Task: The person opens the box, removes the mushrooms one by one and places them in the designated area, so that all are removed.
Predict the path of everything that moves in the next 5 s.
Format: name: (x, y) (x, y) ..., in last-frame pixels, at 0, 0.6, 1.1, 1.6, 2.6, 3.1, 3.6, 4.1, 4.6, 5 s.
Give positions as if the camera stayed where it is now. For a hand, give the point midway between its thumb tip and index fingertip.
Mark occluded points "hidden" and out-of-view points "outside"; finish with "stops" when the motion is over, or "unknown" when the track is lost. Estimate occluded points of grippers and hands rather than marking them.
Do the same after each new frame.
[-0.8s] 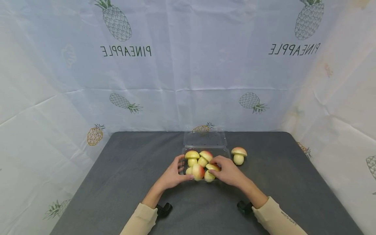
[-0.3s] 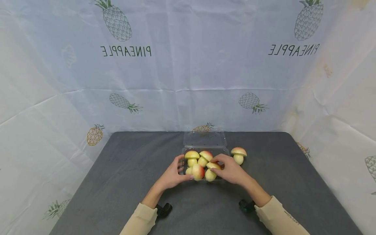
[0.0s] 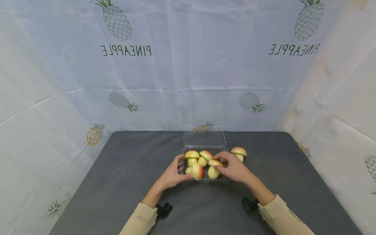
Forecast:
yellow and red toy mushroom: (215, 168) (223, 165) (230, 162) (237, 160) (250, 155) stops
right hand: (212, 165) (222, 160) (229, 157) (236, 156) (251, 151) stops

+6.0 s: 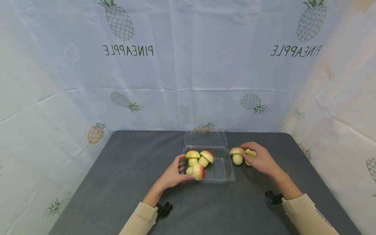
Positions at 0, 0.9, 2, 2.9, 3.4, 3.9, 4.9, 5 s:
right hand: (242, 152) (229, 158) (217, 159) (210, 154) (206, 155) (205, 155) (209, 153) (210, 153)

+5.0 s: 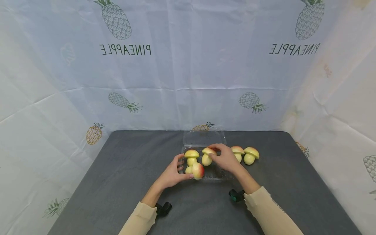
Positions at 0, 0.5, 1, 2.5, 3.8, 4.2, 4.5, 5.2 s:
yellow and red toy mushroom: (209, 155) (211, 154) (215, 154) (238, 155) (257, 155) (261, 155) (263, 155) (265, 157)
right hand: (209, 152) (212, 151) (216, 151) (243, 153) (261, 152) (266, 151) (268, 151) (270, 154)

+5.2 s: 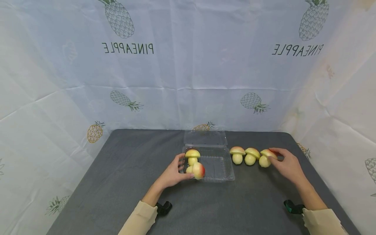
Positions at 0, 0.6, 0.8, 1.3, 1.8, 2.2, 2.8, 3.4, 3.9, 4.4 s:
right hand: (271, 155) (271, 157) (271, 157) (270, 157) (272, 157) (274, 157) (268, 152) (255, 153) (243, 155) (233, 158)

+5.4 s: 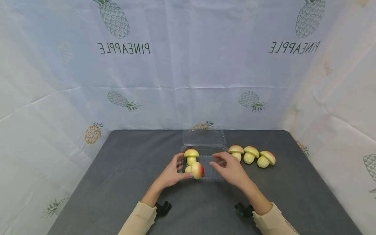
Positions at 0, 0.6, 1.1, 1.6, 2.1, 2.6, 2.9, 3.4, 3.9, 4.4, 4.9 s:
yellow and red toy mushroom: (195, 170) (195, 170) (195, 170) (195, 170) (195, 170) (196, 169) (199, 169) (202, 166) (207, 165) (213, 162) (222, 160)
right hand: (211, 162) (204, 165) (199, 165) (195, 165) (192, 166) (194, 166) (197, 165) (201, 163) (205, 162) (213, 158) (222, 157)

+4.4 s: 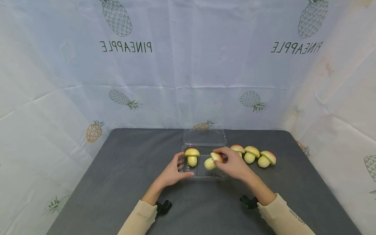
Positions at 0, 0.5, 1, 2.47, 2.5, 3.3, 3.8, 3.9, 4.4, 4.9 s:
yellow and red toy mushroom: (214, 161) (223, 159) (231, 158) (244, 168) stops
right hand: (214, 158) (223, 156) (232, 155) (245, 164) (245, 164) (244, 164) (245, 164) (245, 164) (245, 163) (242, 159)

